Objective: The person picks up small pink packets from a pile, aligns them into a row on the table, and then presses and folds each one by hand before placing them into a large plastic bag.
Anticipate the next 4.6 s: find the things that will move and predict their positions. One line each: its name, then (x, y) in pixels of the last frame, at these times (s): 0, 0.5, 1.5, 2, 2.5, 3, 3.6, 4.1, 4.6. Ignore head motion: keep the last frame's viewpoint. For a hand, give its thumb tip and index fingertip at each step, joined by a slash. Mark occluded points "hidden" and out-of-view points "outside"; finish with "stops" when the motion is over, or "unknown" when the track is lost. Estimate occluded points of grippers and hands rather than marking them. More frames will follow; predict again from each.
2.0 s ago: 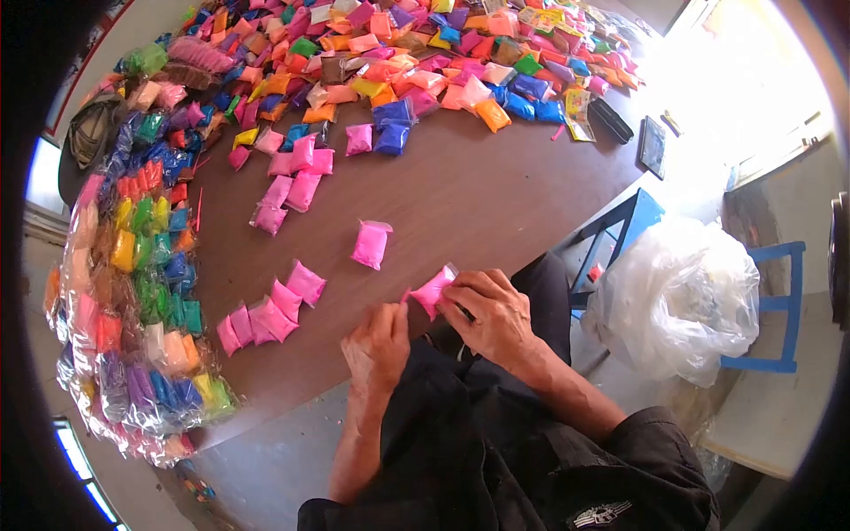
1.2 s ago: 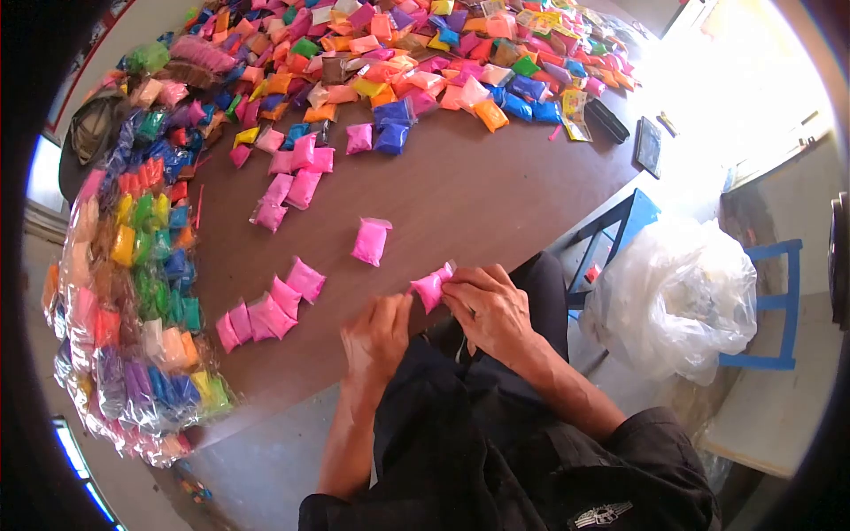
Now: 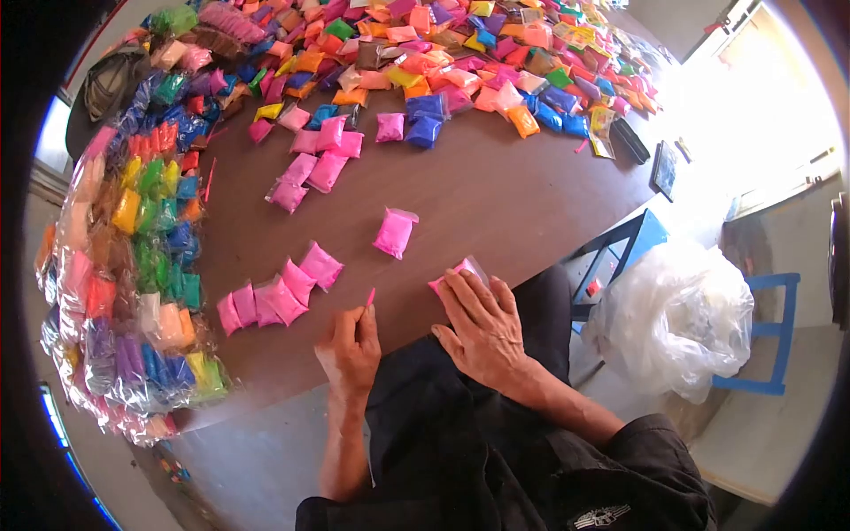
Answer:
small pink packet: (456, 279) (454, 280) (357, 248) (345, 238) stops
small pink packet: (394, 232) (394, 232) (394, 232) (383, 238) (418, 258) (411, 253) (411, 255) (430, 282) (434, 278)
thin pink stick: (371, 297) (367, 298) (344, 299) (345, 300) (348, 299) (352, 298) (357, 297) (402, 302) (423, 290)
left hand: (369, 308)/(363, 312) (366, 309)/(361, 314) (344, 310)/(342, 315) (345, 311)/(342, 318) (349, 311)/(345, 313) (353, 310)/(349, 312) (358, 309)/(354, 314) (398, 315)/(391, 317) (423, 295)/(417, 298)
right hand: (440, 330)/(446, 286) (442, 332)/(443, 290) (374, 270)/(353, 252) (376, 259)/(361, 242) (430, 292)/(414, 269) (417, 283)/(413, 259) (415, 288)/(417, 262) (444, 313)/(440, 294) (442, 309)/(448, 287)

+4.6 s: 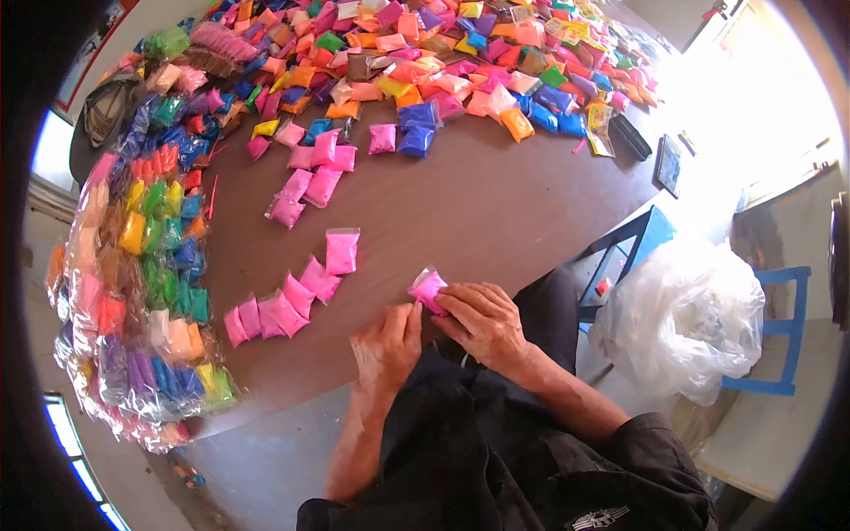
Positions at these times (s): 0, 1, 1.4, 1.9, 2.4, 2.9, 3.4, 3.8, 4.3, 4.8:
small pink packet: (428, 289) (431, 280) (430, 282) (430, 287) (438, 305) (442, 295) (454, 297) (445, 302) stops
thin pink stick: (417, 301) hidden hidden (407, 283) (412, 295) (415, 290) (418, 284) hidden hidden hidden
left hand: (418, 306)/(411, 310) (419, 285)/(411, 299) (421, 293)/(413, 304) (406, 295)/(398, 300) (412, 308)/(406, 310) (448, 317)/(443, 319) (417, 296)/(410, 304) (432, 306)/(424, 315) (434, 305)/(429, 317) (437, 306)/(430, 319)
right hand: (437, 320)/(441, 298) (444, 299)/(449, 287) (446, 297)/(450, 287) (446, 300)/(450, 292) (458, 292)/(460, 288) (459, 305)/(466, 287) (469, 301)/(474, 284) (460, 307)/(461, 290) stops

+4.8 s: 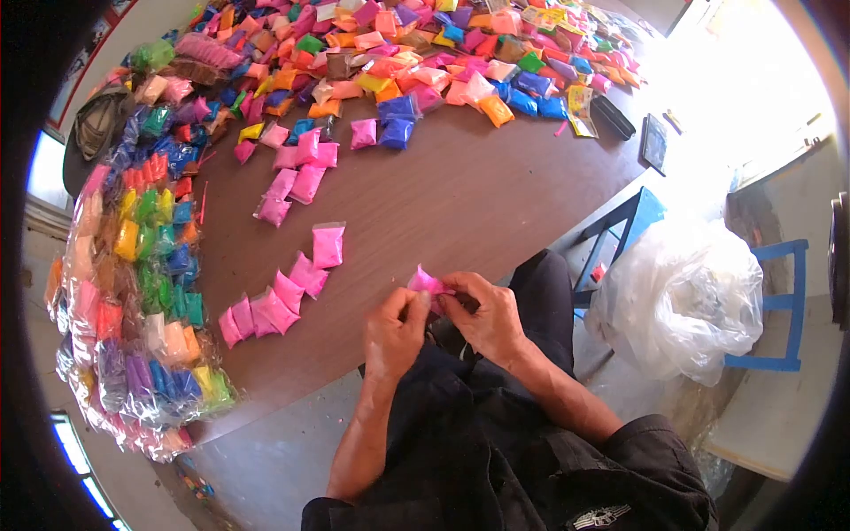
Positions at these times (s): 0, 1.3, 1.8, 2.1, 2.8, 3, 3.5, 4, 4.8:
small pink packet: (426, 287) (426, 282) (427, 282) (425, 284) (430, 282) (430, 282) (429, 285) (512, 267) (559, 262)
thin pink stick: hidden hidden hidden hidden (414, 289) (412, 282) (380, 279) (386, 274) (468, 244)
left hand: (423, 293)/(417, 307) (433, 294)/(424, 306) (432, 294)/(423, 306) (438, 301)/(428, 313) (414, 294)/(407, 302) (408, 293)/(403, 299) (377, 287)/(372, 290) (382, 282)/(379, 289) (464, 261)/(460, 262)
right hand: (444, 297)/(444, 280) (451, 292)/(451, 275) (451, 291)/(450, 276) (454, 291)/(450, 276) (472, 286)/(476, 287) (483, 275)/(472, 274) (437, 282)/(426, 256) (513, 267)/(522, 246) (567, 263)/(567, 255)

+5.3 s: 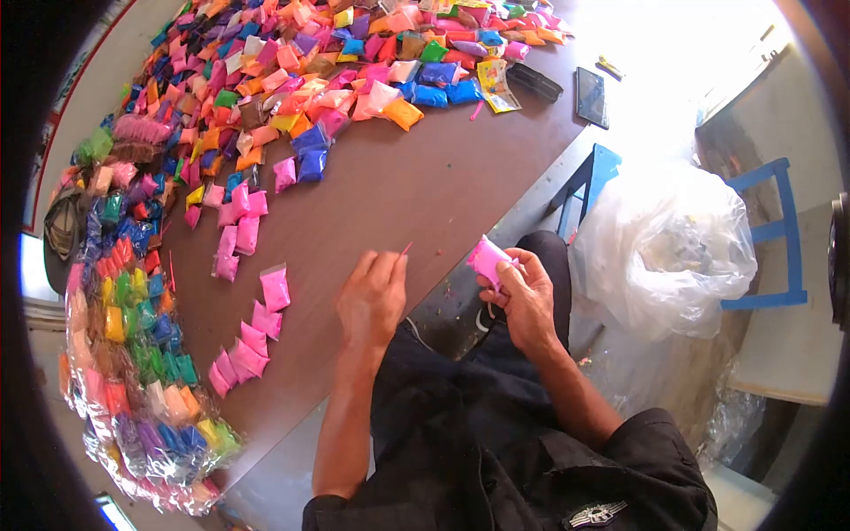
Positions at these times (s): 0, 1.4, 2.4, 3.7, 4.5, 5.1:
small pink packet: (490, 262) (435, 297) (434, 298) (434, 297) (480, 289) (485, 285)
thin pink stick: (406, 248) hidden hidden hidden (397, 284) (433, 304)
left hand: (402, 259)/(396, 265) (418, 306)/(414, 313) (417, 310)/(416, 319) (420, 315)/(416, 325) (390, 300)/(388, 296) (423, 314)/(419, 317)
right hand: (501, 260)/(500, 252) (443, 299)/(435, 290) (442, 300)/(437, 290) (442, 296)/(435, 291) (489, 289)/(481, 280) (495, 285)/(487, 275)

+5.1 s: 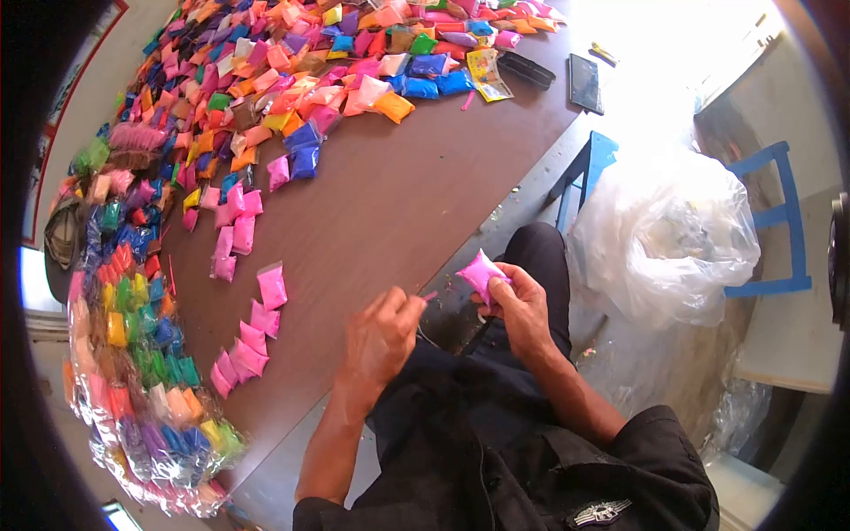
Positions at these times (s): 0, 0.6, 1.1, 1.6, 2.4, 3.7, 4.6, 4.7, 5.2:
small pink packet: (482, 276) (472, 275) (444, 311) (426, 322) (391, 343) (388, 331) (413, 321) stops
thin pink stick: (429, 296) (398, 279) (434, 271) (422, 278) (348, 290) (368, 321) (366, 321) (372, 319) (398, 309)
left hand: (419, 307)/(414, 310) (397, 299)/(392, 307) (428, 281)/(417, 278) (401, 281)/(397, 277) (346, 304)/(345, 302) (367, 330)/(364, 333) (367, 331)/(363, 342) (391, 334)/(384, 343) (396, 321)/(390, 330)
right hand: (491, 276)/(484, 266) (481, 277)/(476, 265) (429, 314)/(423, 303) (418, 338)/(416, 318) (410, 356)/(401, 355) (403, 368)/(396, 336) (413, 338)/(409, 311) (411, 336)/(408, 308) (419, 333)/(415, 308)

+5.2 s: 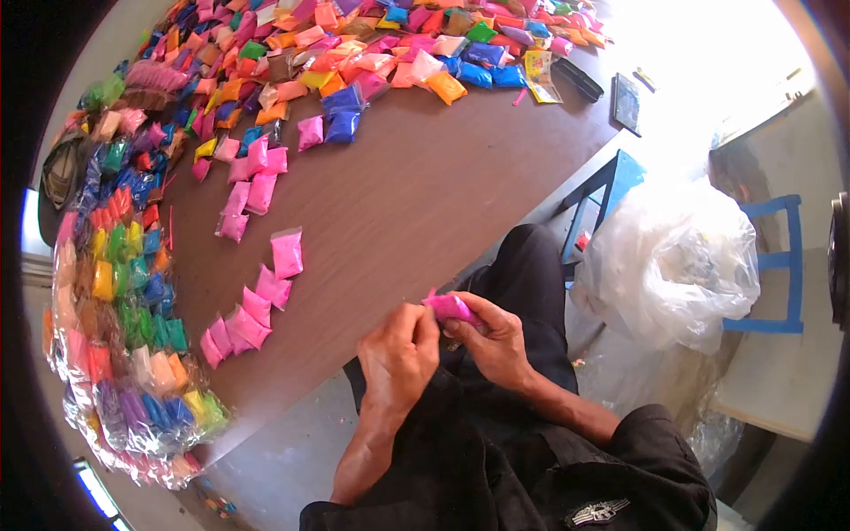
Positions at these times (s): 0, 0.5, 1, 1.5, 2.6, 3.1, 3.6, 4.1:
small pink packet: (449, 308) (465, 305) (495, 286) (463, 291) (318, 244) (302, 257) (305, 263) (305, 263)
thin pink stick: (432, 295) (401, 300) (429, 315) (385, 307) (294, 333) stops
left hand: (428, 308)/(420, 316) (402, 313)/(396, 319) (414, 326)/(414, 328) (381, 319)/(378, 320) (297, 341)/(292, 344) stops
right hand: (448, 322)/(446, 296) (464, 320)/(461, 292) (494, 290)/(489, 274) (468, 301)/(460, 272) (339, 225)/(322, 219) (317, 240)/(299, 226) (245, 239)/(228, 225) (239, 217)/(229, 203)

